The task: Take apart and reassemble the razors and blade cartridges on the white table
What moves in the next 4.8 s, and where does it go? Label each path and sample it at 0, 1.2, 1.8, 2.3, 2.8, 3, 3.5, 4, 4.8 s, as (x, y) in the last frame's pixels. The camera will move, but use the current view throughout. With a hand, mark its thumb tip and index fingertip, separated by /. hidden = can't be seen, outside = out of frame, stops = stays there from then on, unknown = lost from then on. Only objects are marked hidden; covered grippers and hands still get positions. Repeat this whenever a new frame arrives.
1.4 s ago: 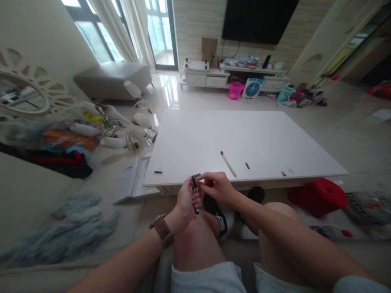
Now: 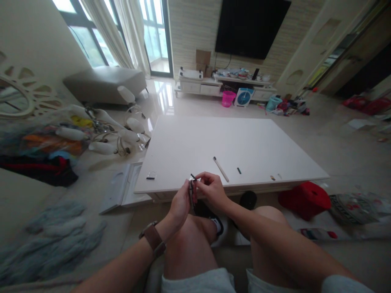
right hand: (194, 182)/(194, 180) (199, 177)/(195, 175) (199, 178)/(195, 176) (199, 178)/(195, 176) (199, 178)/(196, 176) (201, 178)/(197, 174) (201, 177)/(197, 175) (198, 176)/(197, 174) (197, 177)/(197, 175)

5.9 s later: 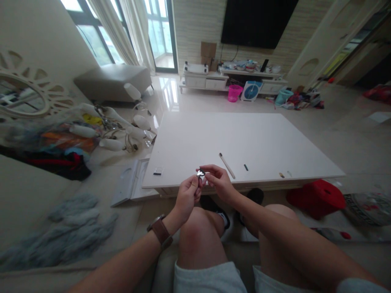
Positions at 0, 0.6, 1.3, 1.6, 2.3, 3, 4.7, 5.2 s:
green and black blade cartridge: (202, 171) (202, 171) (219, 154) (243, 157) (250, 167) stops
green and black blade cartridge: (157, 173) (157, 173) (157, 173) (157, 173) (157, 173) (157, 173) (157, 173) (170, 176)
left hand: (200, 175)/(201, 187) (201, 176)/(203, 188) (197, 175)/(200, 183) (199, 176)/(198, 178) (199, 177)/(200, 180) (199, 177)/(200, 180) stops
right hand: (204, 175)/(201, 168) (205, 175)/(200, 169) (222, 154)/(217, 155) (239, 157)/(241, 155) (252, 170)/(249, 166) (249, 171)/(244, 167) (167, 189)/(159, 177) unknown

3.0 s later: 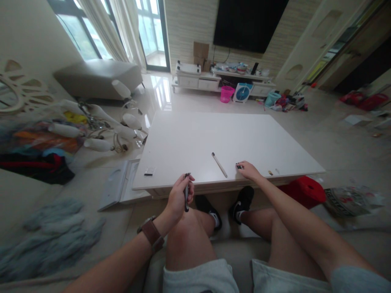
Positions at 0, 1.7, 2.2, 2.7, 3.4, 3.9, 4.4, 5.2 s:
green and black blade cartridge: (148, 174) (148, 174) (162, 177) (174, 179) (173, 180) (171, 177) (157, 182) (192, 159)
right hand: (240, 170)/(235, 166) (158, 190)/(150, 178) unknown

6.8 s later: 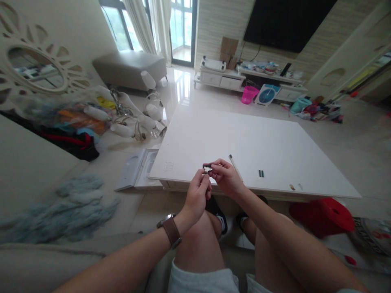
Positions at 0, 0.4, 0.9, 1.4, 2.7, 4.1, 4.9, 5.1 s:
left hand: (210, 173)/(211, 179) (210, 174)/(210, 180) (207, 174)/(209, 181) (206, 175)/(209, 181) (208, 174)/(210, 179) (207, 173)/(210, 178) (210, 175)/(212, 179) (214, 177)/(216, 185)
right hand: (212, 167)/(214, 166) (214, 167)/(212, 167) (213, 169)/(214, 170) (211, 171)/(213, 172) (211, 173)/(209, 169) (206, 176)/(205, 170) (204, 173)/(204, 170) (207, 169)/(206, 168)

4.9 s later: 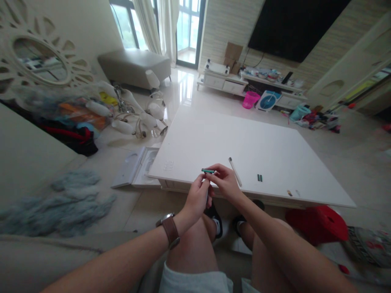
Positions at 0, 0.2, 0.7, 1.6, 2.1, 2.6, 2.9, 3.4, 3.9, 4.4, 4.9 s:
black and silver razor handle: (208, 190) (211, 189) (212, 190) (211, 192) (211, 193) (211, 180) (213, 176) (213, 175) (214, 177) (213, 174) (213, 174)
green and black blade cartridge: (208, 171) (210, 168) (213, 168) (212, 171) (211, 172) (212, 163) (215, 160) (216, 157) (216, 156) (213, 153) (212, 153)
left hand: (211, 176)/(212, 181) (215, 179)/(216, 187) (217, 180)/(218, 188) (217, 182)/(219, 189) (217, 182)/(219, 188) (211, 178)/(215, 186) (215, 179)/(214, 183) (214, 180)/(215, 185) (218, 186)/(216, 189) (219, 186)/(217, 188) (219, 183)/(217, 186)
right hand: (206, 174)/(205, 172) (208, 171)/(207, 169) (208, 171)/(208, 170) (207, 173)/(208, 172) (206, 174)/(208, 173) (208, 173)/(207, 167) (211, 169)/(213, 163) (215, 164)/(208, 166) (214, 164)/(208, 165) stops

